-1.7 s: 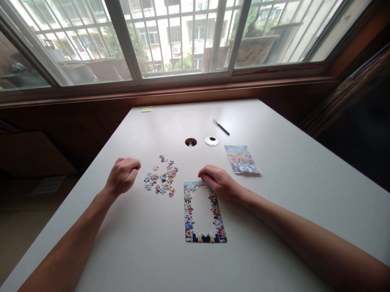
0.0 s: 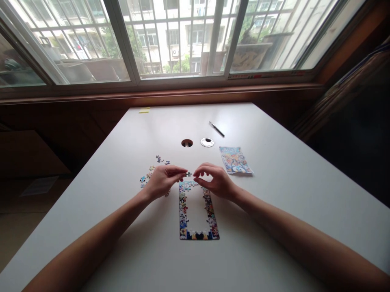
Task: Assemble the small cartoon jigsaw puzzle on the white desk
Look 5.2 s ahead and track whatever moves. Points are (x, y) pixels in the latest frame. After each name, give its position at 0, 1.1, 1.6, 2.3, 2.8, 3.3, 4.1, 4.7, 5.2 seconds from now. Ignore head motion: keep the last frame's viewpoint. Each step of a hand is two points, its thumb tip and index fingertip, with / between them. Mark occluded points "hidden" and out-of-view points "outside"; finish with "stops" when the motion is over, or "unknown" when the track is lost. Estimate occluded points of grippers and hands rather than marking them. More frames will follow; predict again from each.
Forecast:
small light blue puzzle piece: (189, 174) (195, 186) (195, 187) (195, 183) (190, 183) (189, 189) (192, 188) (191, 183) (196, 185)
left hand: (187, 176)/(189, 173) (181, 190)/(190, 190) (179, 191)/(188, 191) (180, 190)/(188, 190) (188, 183)/(186, 178) (189, 191)/(188, 192) (189, 190)/(195, 189) (188, 186)/(190, 182) (182, 185)/(187, 190)
right hand: (196, 179)/(195, 178) (201, 186)/(201, 187) (201, 187)/(201, 188) (200, 184)/(201, 184) (195, 185)/(194, 185) (192, 191)/(193, 187) (194, 189)/(193, 188) (197, 186)/(194, 188) (201, 185)/(203, 185)

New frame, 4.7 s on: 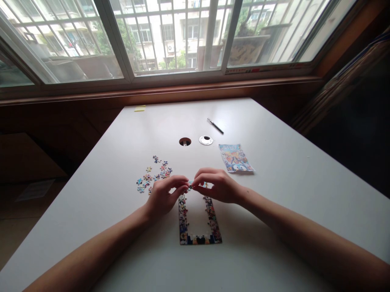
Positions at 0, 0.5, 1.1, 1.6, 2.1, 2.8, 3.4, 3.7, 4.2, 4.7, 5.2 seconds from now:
left hand: (188, 187)/(190, 183) (181, 187)/(187, 192) (183, 192)/(189, 195) (183, 192)/(189, 195) (182, 192)/(189, 195) (185, 194)/(194, 192) (165, 180)/(165, 184) (141, 180)/(140, 182) (136, 175)/(139, 175) (144, 183)/(147, 183) (153, 199)/(157, 196)
right hand: (196, 188)/(193, 189) (201, 186)/(203, 186) (200, 187)/(201, 188) (201, 187)/(197, 186) (203, 186)/(197, 190) (201, 185)/(197, 189) (205, 175)/(203, 174) stops

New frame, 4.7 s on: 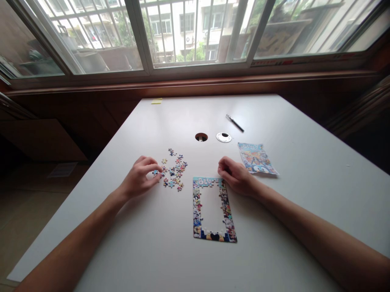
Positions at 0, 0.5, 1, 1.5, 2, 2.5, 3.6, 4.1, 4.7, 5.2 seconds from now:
small blue patterned puzzle piece: hidden hidden hidden hidden hidden (156, 162) (219, 181) stops
left hand: (160, 174)/(163, 174) (168, 190)/(172, 188) (167, 190)/(169, 191) (165, 188)/(175, 179) (165, 178)/(173, 176) (155, 164)/(154, 163) (216, 183)/(221, 181) (213, 185)/(217, 182) (215, 185)/(216, 185) (215, 183)/(216, 186)
right hand: (220, 170)/(223, 171) (220, 170)/(222, 171) (219, 170)/(223, 172) (220, 171)/(223, 171) (219, 171)/(223, 171) (219, 171)/(223, 172) (223, 171)/(222, 171) (222, 178)/(218, 177) stops

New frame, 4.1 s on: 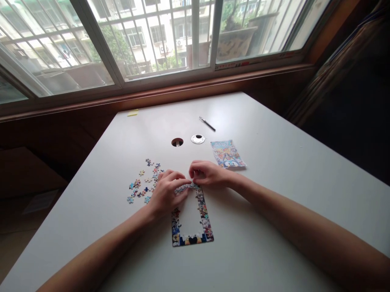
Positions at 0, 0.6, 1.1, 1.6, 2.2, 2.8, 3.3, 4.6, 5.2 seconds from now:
left hand: (189, 189)/(192, 185) (191, 188)/(192, 187) (191, 186)/(192, 188) (188, 187)/(193, 186) (179, 185)/(184, 189) (183, 190)/(188, 193) (182, 195)/(195, 189) (189, 188)/(189, 188) (189, 188)/(189, 188)

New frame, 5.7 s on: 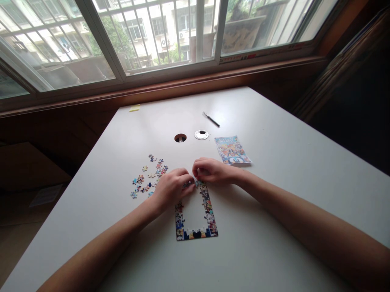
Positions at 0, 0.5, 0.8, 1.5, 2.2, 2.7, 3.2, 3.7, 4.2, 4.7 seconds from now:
small blue patterned puzzle piece: (196, 182) (196, 182) (193, 180) (193, 175) (196, 179) (195, 178) (197, 181) stops
left hand: (193, 184)/(192, 184) (193, 183)/(193, 184) (191, 181)/(193, 180) (192, 176)/(194, 175) (193, 181)/(196, 183) (191, 179)/(196, 178) (195, 185)/(198, 185) (194, 184)/(197, 187) (184, 180)/(191, 181) (180, 179)/(190, 182)

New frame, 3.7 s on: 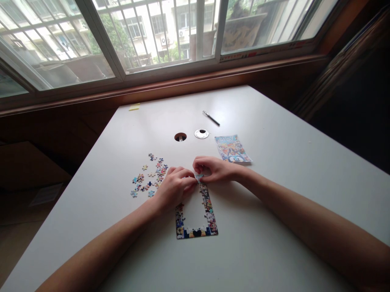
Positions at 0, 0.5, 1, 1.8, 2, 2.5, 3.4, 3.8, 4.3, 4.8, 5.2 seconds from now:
left hand: (194, 183)/(197, 185) (184, 178)/(191, 180) (180, 178)/(190, 181) (181, 231)/(181, 187) (181, 229)/(181, 188) (156, 189)/(156, 179) (147, 172)/(147, 172) (132, 169)/(138, 168) (131, 171)/(139, 170) stops
right hand: (202, 179)/(201, 174) (202, 179)/(200, 175) (200, 178)/(198, 175) (211, 214)/(204, 191) (211, 213)/(202, 192) (213, 206)/(205, 187) (214, 196)/(216, 192) (214, 195)/(217, 192) (218, 194)/(224, 195) (229, 199)/(233, 197) (228, 199)/(235, 197)

